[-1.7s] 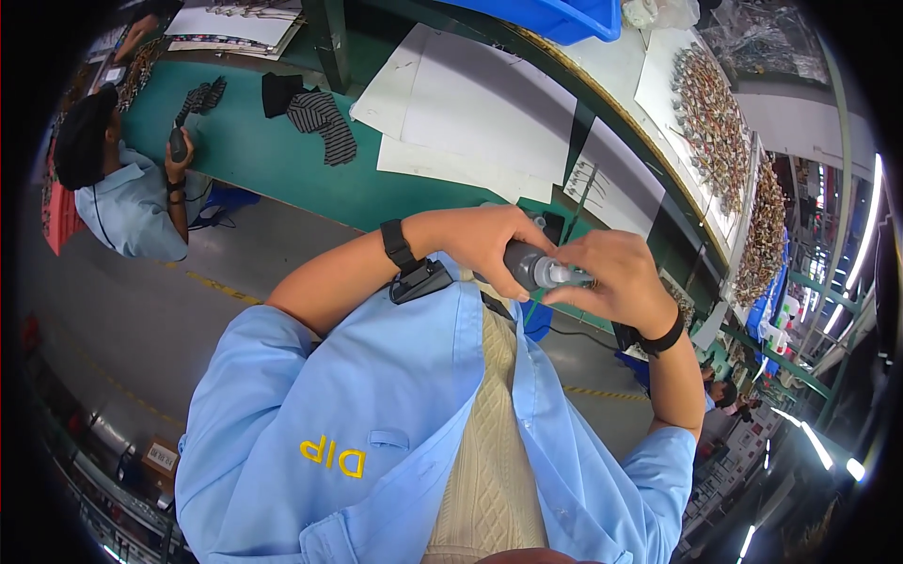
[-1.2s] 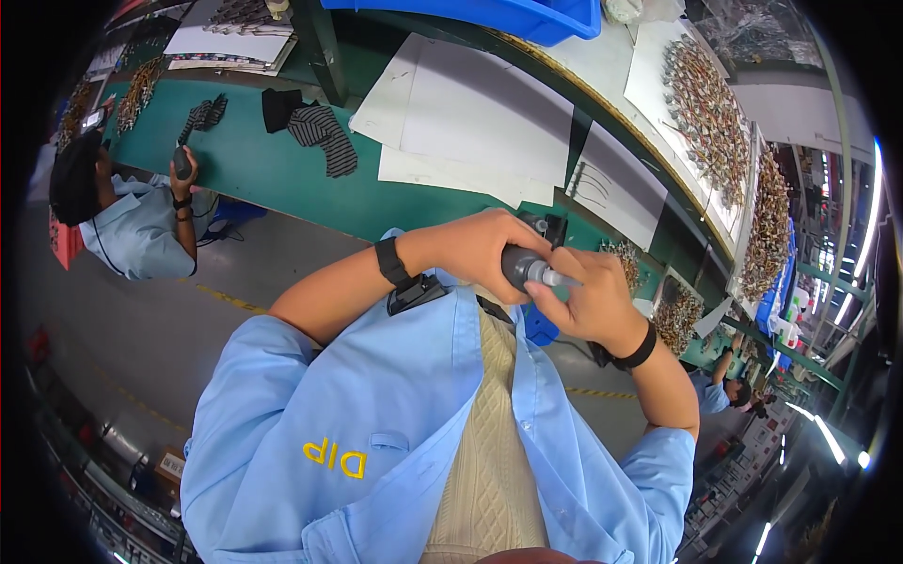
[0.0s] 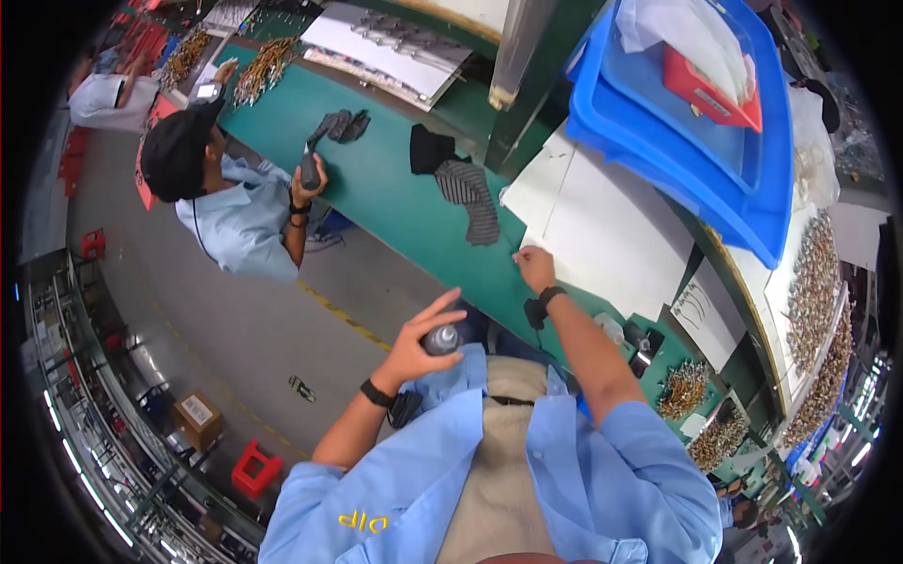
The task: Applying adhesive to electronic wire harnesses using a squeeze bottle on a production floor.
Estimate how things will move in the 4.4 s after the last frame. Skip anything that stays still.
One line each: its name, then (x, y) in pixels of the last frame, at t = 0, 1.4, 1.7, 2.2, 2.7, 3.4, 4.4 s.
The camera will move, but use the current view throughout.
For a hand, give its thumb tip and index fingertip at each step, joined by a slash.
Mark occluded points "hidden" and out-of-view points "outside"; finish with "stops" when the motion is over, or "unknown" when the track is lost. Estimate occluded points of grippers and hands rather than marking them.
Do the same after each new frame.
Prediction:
dark squeeze bottle with nozzle: (440, 340) (667, 473) (694, 435) (702, 415) (716, 411) stops
potentiometer wire harness: hidden hidden hidden hidden (699, 399) (697, 396) (654, 423)
thin dark rod: (521, 243) (576, 315) hidden hidden hidden hidden hidden
left hand: (456, 356)/(464, 318) (586, 423)/(585, 416) (603, 385)/(600, 379) (594, 358)/(592, 351) (589, 400)/(592, 395) (709, 387)/(712, 387) (664, 406)/(670, 401)
right hand: (513, 258)/(517, 257) (655, 473)/(665, 467) (683, 435)/(691, 429) (693, 413)/(701, 408) (709, 402)/(718, 400) (701, 420)/(709, 419) (707, 428)/(711, 425)

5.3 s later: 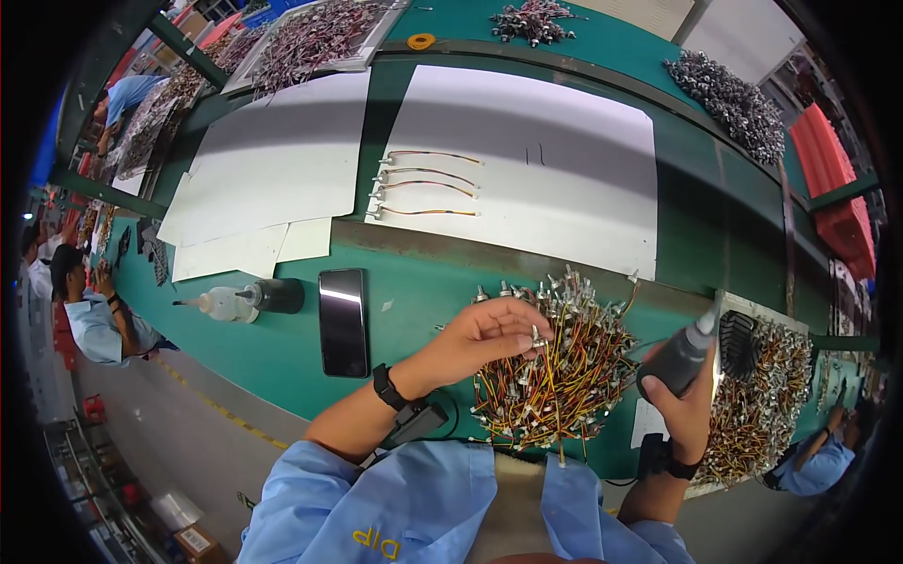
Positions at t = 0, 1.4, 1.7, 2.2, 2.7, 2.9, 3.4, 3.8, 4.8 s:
dark squeeze bottle with nozzle: (677, 361) (657, 343) (587, 372) (653, 364) (647, 383) (647, 382) (649, 387) stops
potentiometer wire harness: (550, 388) (548, 395) (533, 361) (529, 395) (537, 403) stops
left hand: (527, 340)/(543, 325) (520, 358)/(538, 340) (521, 355)/(534, 335) (520, 365)/(533, 344) (522, 381)/(536, 360) stops
right hand: (645, 378)/(678, 332) (692, 366)/(646, 312) (633, 382)/(585, 323) (673, 384)/(655, 319) (658, 426)/(666, 348) (659, 424)/(660, 347) (665, 420)/(664, 351) (661, 418)/(666, 354) (662, 438)/(667, 364)

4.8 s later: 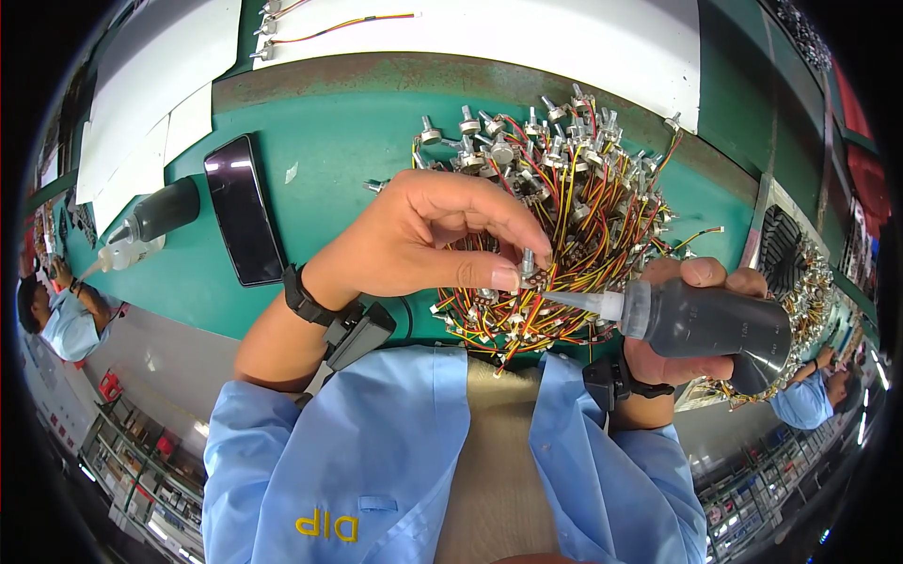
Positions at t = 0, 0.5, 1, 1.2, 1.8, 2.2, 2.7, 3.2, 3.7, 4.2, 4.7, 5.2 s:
dark squeeze bottle with nozzle: (703, 320) (702, 322) (702, 322) (703, 323) (704, 323) (702, 325) (699, 328) (698, 339) (699, 348) (695, 346) stops
potentiometer wire harness: (525, 313) (525, 313) (525, 313) (525, 313) (525, 313) (523, 312) (515, 313) (504, 318) (504, 316) (507, 313) stops

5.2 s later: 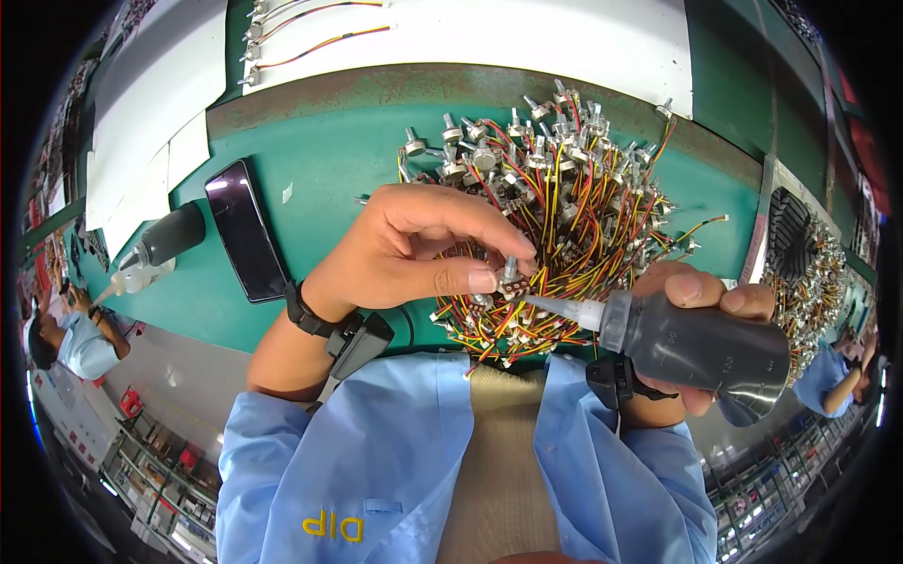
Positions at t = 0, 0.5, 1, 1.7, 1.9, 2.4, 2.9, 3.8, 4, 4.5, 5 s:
dark squeeze bottle with nozzle: (691, 343) (688, 351) (689, 352) (690, 349) (689, 355) (686, 351) (761, 280) (767, 234) (770, 240) (792, 332) (776, 342)
potentiometer wire harness: (502, 317) (503, 316) (503, 316) (503, 314) (504, 314) (503, 314) (532, 325) outside outside stops
left hand: (487, 289)/(516, 252) (487, 289)/(516, 252) (487, 290)/(515, 252) (484, 285)/(513, 249) (485, 284)/(511, 251) (484, 283)/(510, 253) (457, 263)/(468, 234) outside outside (247, 488)/(248, 450) (140, 288)/(133, 277)
right hand: (669, 432)/(741, 301) (661, 439)/(736, 315) (659, 439)/(738, 318) (650, 434)/(732, 314) (649, 439)/(734, 319) (648, 433)/(725, 311) (790, 329)/(770, 232) (791, 257)/(771, 200) (793, 255)/(771, 195) (790, 378)/(802, 298) (760, 369)/(764, 291)

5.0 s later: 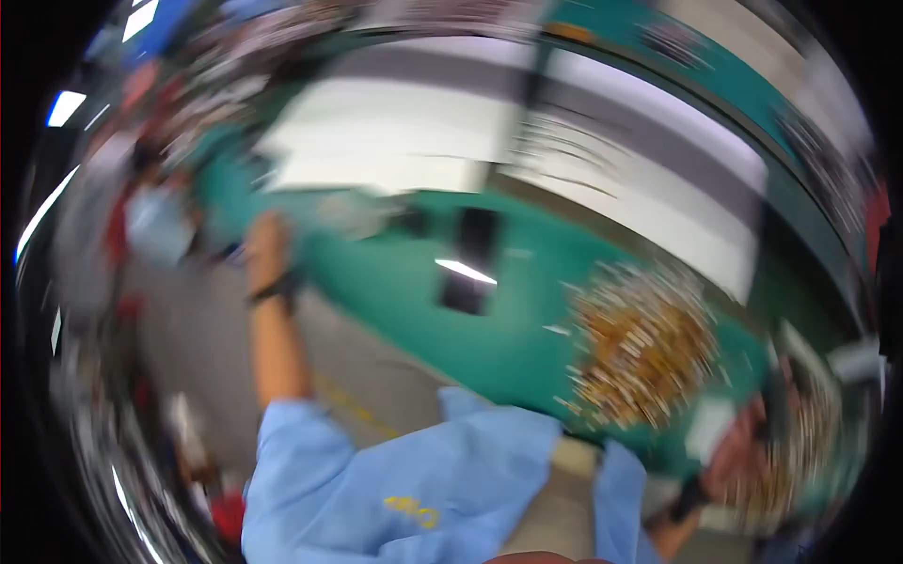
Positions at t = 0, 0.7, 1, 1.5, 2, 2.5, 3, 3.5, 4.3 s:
dark squeeze bottle with nozzle: (769, 416) (758, 458) (745, 493) (747, 494) (695, 417) (693, 403) (690, 399) (677, 417) (767, 366)
gray striped cloth: (786, 377) (786, 377) (782, 382) (788, 369) (672, 325) (645, 341) (642, 332) (640, 334) (514, 307)
left hand: (271, 230)/(270, 218) (662, 432)/(671, 418) (793, 385)/(781, 370) (801, 370)/(787, 369) (672, 322)/(655, 351) (648, 294)/(653, 329) (638, 315)/(660, 322) (645, 349)/(668, 324) (613, 302)/(634, 263)
right hand: (758, 435)/(761, 386) (750, 492)/(772, 416) (735, 525)/(761, 458) (735, 521)/(763, 455) (681, 455)/(696, 381) (682, 440)/(688, 371) (684, 432)/(680, 369) (675, 447)/(672, 385) (750, 384)/(775, 349)

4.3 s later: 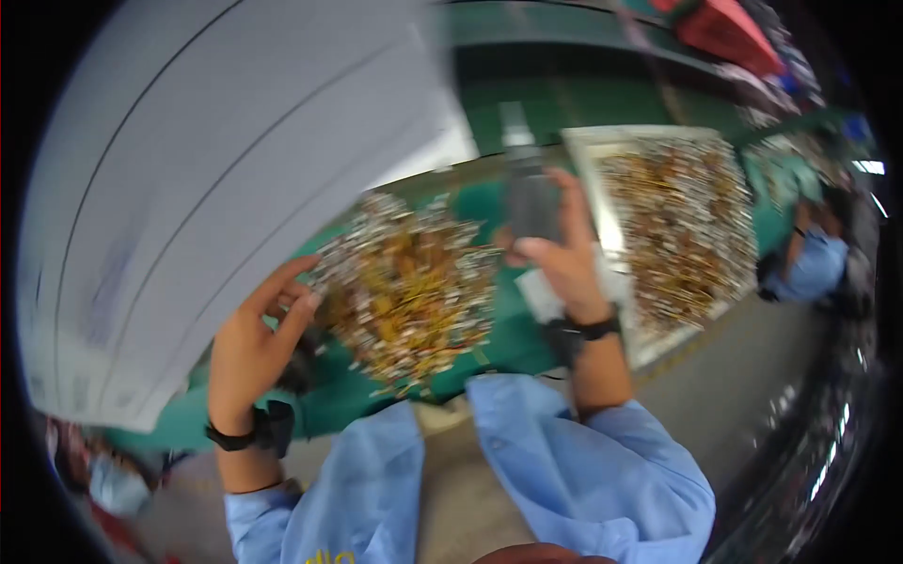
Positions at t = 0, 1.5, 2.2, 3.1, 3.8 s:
dark squeeze bottle with nozzle: (531, 200) (493, 198) (472, 268) (474, 269) (460, 276)
left hand: (300, 314)/(295, 262) (365, 324)/(363, 297) (367, 333)/(370, 298) stops
right hand: (516, 243)/(532, 171) (542, 176)/(468, 176) (523, 292)/(461, 232) (531, 295)/(463, 235) (511, 313)/(452, 241)

